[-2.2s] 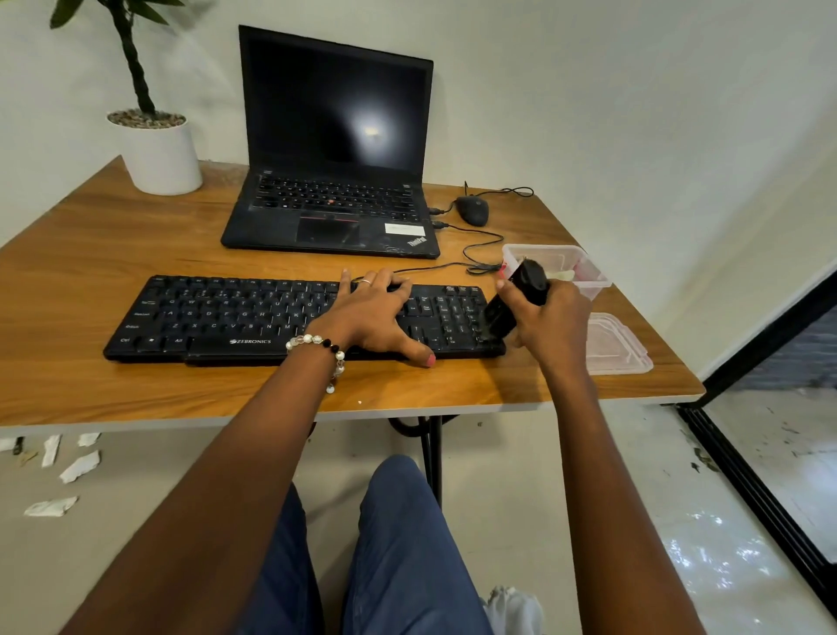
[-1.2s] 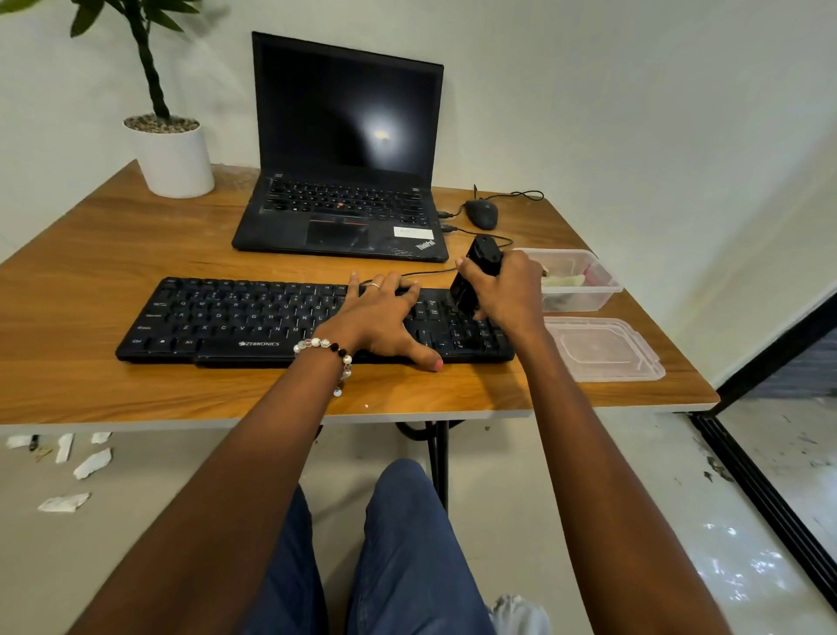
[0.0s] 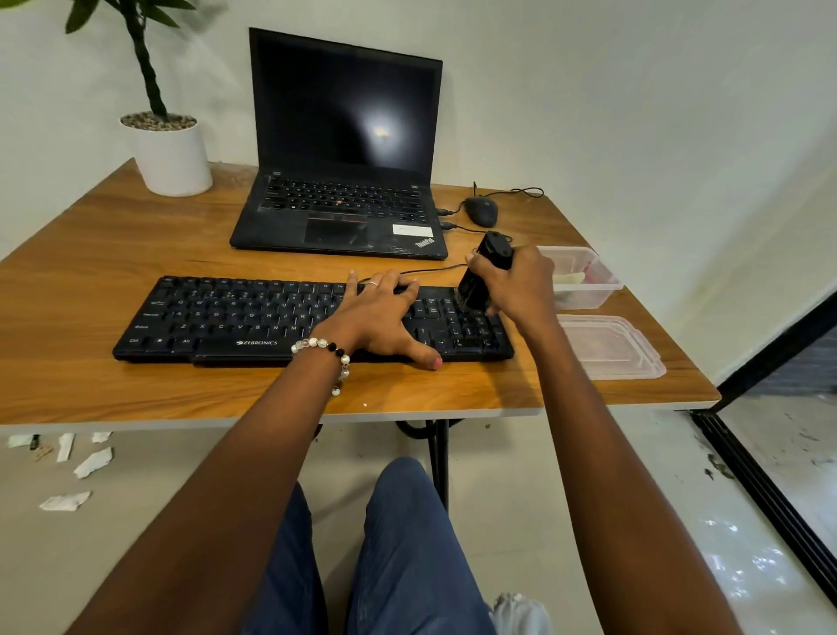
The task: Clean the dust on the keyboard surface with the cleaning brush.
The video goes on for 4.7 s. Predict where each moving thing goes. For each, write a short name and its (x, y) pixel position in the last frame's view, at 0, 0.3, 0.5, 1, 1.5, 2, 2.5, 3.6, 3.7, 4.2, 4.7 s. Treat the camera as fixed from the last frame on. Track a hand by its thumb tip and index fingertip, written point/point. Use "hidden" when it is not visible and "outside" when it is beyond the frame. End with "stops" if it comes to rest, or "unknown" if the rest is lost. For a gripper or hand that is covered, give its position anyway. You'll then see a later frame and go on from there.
black cleaning brush: (481, 275) (498, 305) (497, 268) (516, 273) (514, 297) (516, 287) (506, 272) (486, 263) (472, 273) (474, 266) (469, 313)
right hand: (469, 253)/(487, 269) (481, 276)/(505, 274) (486, 244)/(501, 257) (503, 251)/(522, 256) (502, 270)/(519, 275) (499, 271)/(523, 282) (492, 254)/(505, 265) (469, 243)/(486, 254) (457, 252)/(474, 269) (456, 244)/(473, 257) (452, 288)/(478, 292)

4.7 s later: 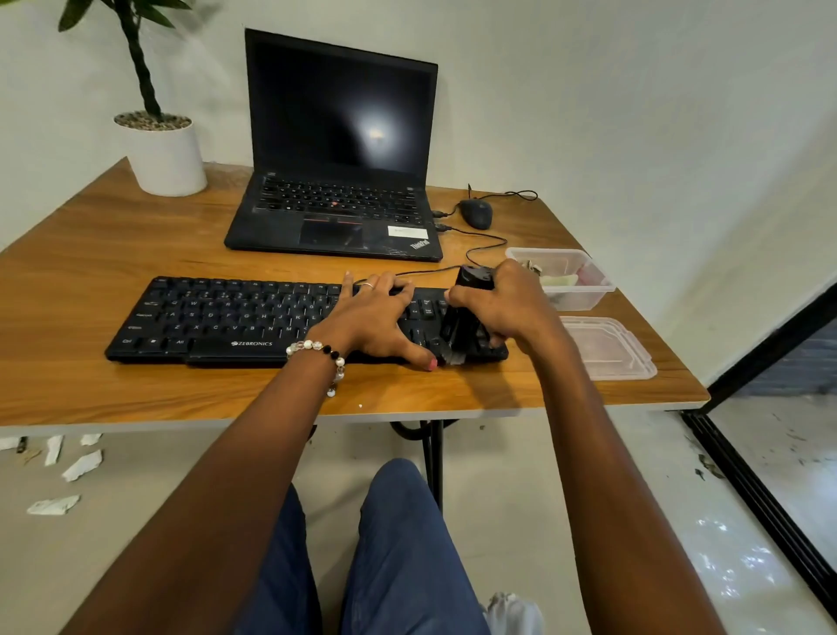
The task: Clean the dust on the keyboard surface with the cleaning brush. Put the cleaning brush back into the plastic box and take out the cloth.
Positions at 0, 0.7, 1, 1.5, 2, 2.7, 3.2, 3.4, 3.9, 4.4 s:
black cleaning brush: (464, 314) (484, 307) (497, 308) (552, 304) (592, 328) (578, 341) stops
beige cloth: (556, 278) (556, 278) (556, 278) (556, 278) (556, 278) (556, 278) (537, 267) (550, 257) (547, 250) (400, 312)
left hand: (435, 359)/(415, 279) (434, 363)/(408, 274) (436, 364)/(407, 275) (434, 338)/(409, 280) (466, 314)/(459, 288) (514, 272)/(509, 253) (534, 277)/(524, 258) (530, 280)/(522, 262) (542, 298)/(530, 210) (374, 268)/(383, 282)
right hand: (447, 289)/(472, 293) (472, 285)/(486, 291) (486, 289)/(506, 290) (573, 286)/(560, 299) (615, 304)/(620, 319) (588, 261)/(594, 262) (532, 284)/(541, 273) (543, 257)/(553, 253) (554, 229)/(548, 239) (436, 284)/(426, 285)

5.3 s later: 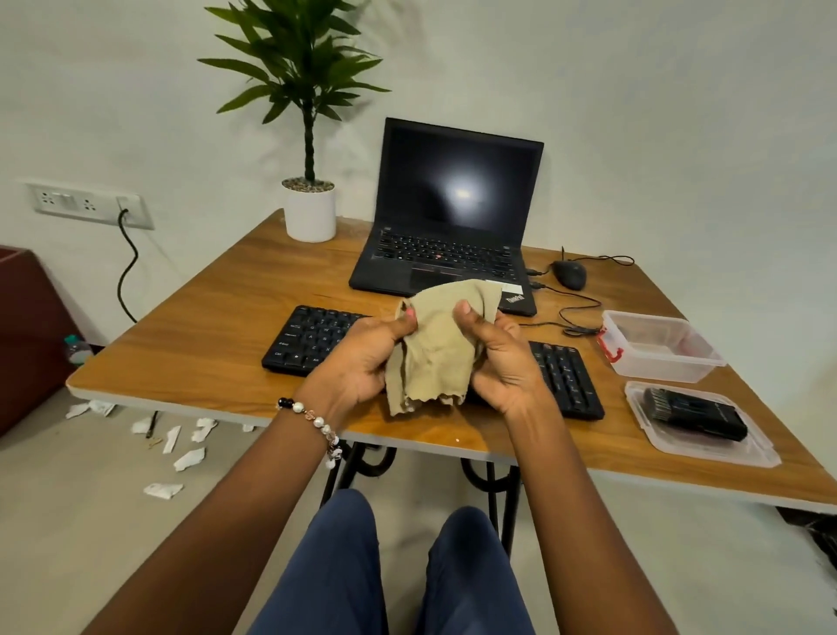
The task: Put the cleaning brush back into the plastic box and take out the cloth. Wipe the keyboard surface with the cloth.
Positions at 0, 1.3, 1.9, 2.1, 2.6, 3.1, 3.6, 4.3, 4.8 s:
beige cloth: (438, 343) (352, 330) (341, 330) (337, 334) (331, 336) (333, 340) (336, 339) (349, 341) (361, 357)
left hand: (420, 315)/(432, 324) (315, 373)/(294, 294) (314, 370)/(268, 278) (314, 373)/(268, 280) (318, 370)/(267, 278) (320, 366)/(270, 276) (319, 367)/(274, 278) (319, 367)/(281, 280) (319, 368)/(285, 282)
right hand: (454, 311)/(443, 299) (330, 301)/(336, 294) (330, 308)/(315, 297) (322, 310)/(304, 297) (319, 309)/(302, 294) (326, 309)/(312, 299) (324, 315)/(314, 301) (338, 314)/(321, 301) (338, 325)/(313, 324)

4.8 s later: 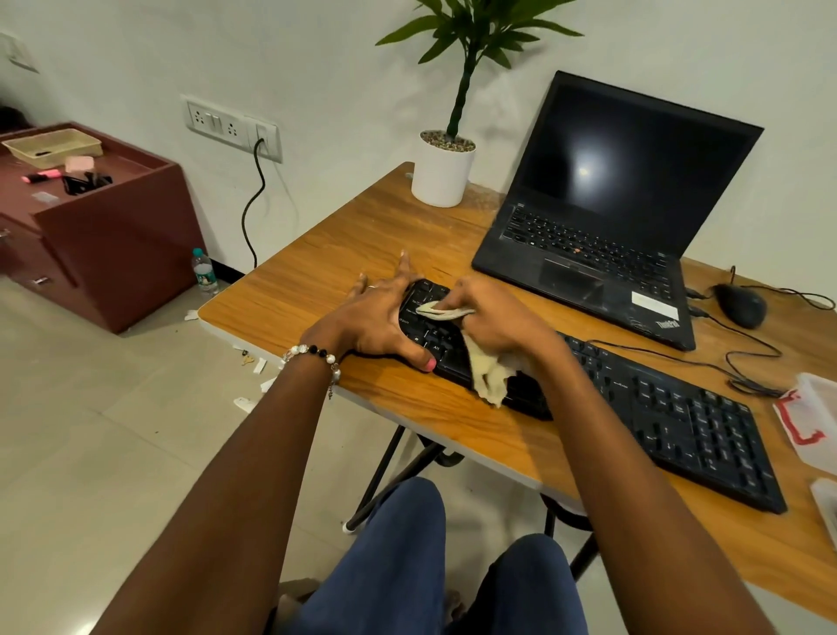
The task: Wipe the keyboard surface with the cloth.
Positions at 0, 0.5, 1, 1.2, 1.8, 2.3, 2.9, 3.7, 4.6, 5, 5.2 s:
beige cloth: (480, 356) (470, 356) (469, 346) (491, 353) (472, 350) (452, 367) (456, 369) (457, 380) (470, 376) (472, 372) (466, 393)
right hand: (463, 315)/(435, 306) (466, 309)/(460, 304) (465, 300)/(458, 286) (474, 307)/(445, 307) (453, 311)/(429, 292) (425, 324)/(404, 308) (438, 320)/(426, 306) (420, 343)/(404, 315) (440, 332)/(417, 317) (475, 319)/(470, 313) (427, 347)/(411, 330)

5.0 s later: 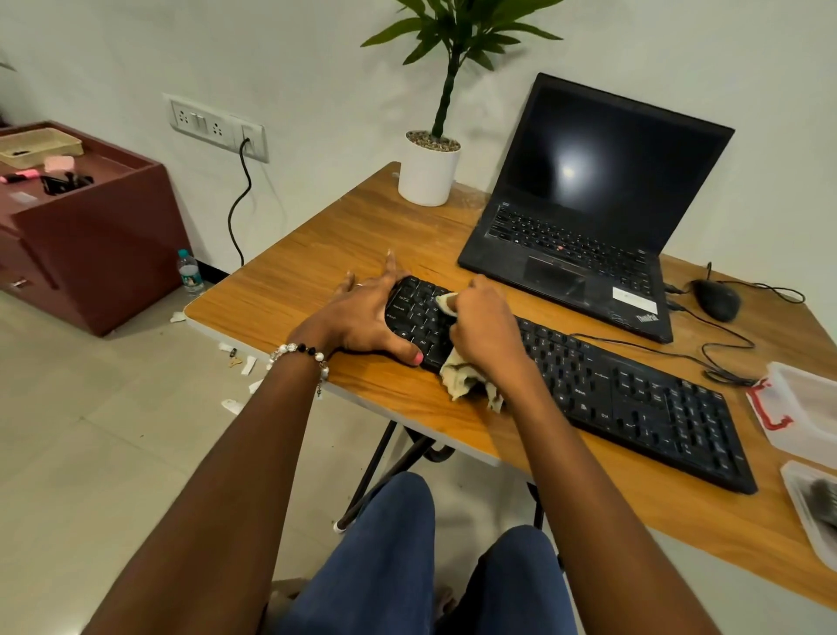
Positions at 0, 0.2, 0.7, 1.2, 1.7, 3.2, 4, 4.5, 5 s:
beige cloth: (459, 367) (453, 387) (454, 361) (477, 354) (481, 375) (468, 389) (487, 376) (470, 369) (488, 368)
left hand: (423, 354)/(401, 250) (424, 357)/(405, 255) (422, 357)/(403, 254) (418, 365)/(402, 255) (419, 363)/(399, 254) (415, 358)/(400, 251) (423, 362)/(412, 263) stops
right hand: (461, 314)/(456, 309) (414, 342)/(399, 326) (466, 320)/(462, 315) (485, 309)/(473, 294) (453, 332)/(411, 331) (433, 327)/(417, 305) (465, 323)/(429, 297) (467, 314)/(454, 297) (496, 323)/(489, 318)

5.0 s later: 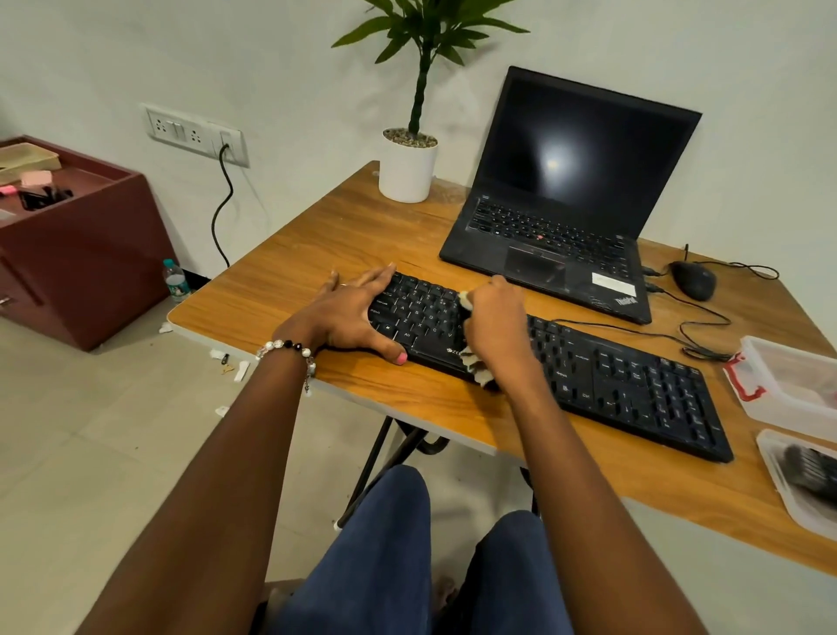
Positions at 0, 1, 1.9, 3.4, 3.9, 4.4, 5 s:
beige cloth: (472, 357) (489, 386) (461, 345) (551, 362) (515, 366) (493, 388) (524, 398)
left hand: (406, 355)/(395, 261) (405, 356)/(395, 261) (405, 356)/(394, 262) (453, 308)/(453, 290) stops
right hand: (478, 312)/(471, 308) (477, 334)/(458, 312) (458, 365)/(458, 346) (568, 335)/(561, 310) (517, 327)/(504, 305) (488, 331)/(487, 317) (545, 346)/(540, 348)

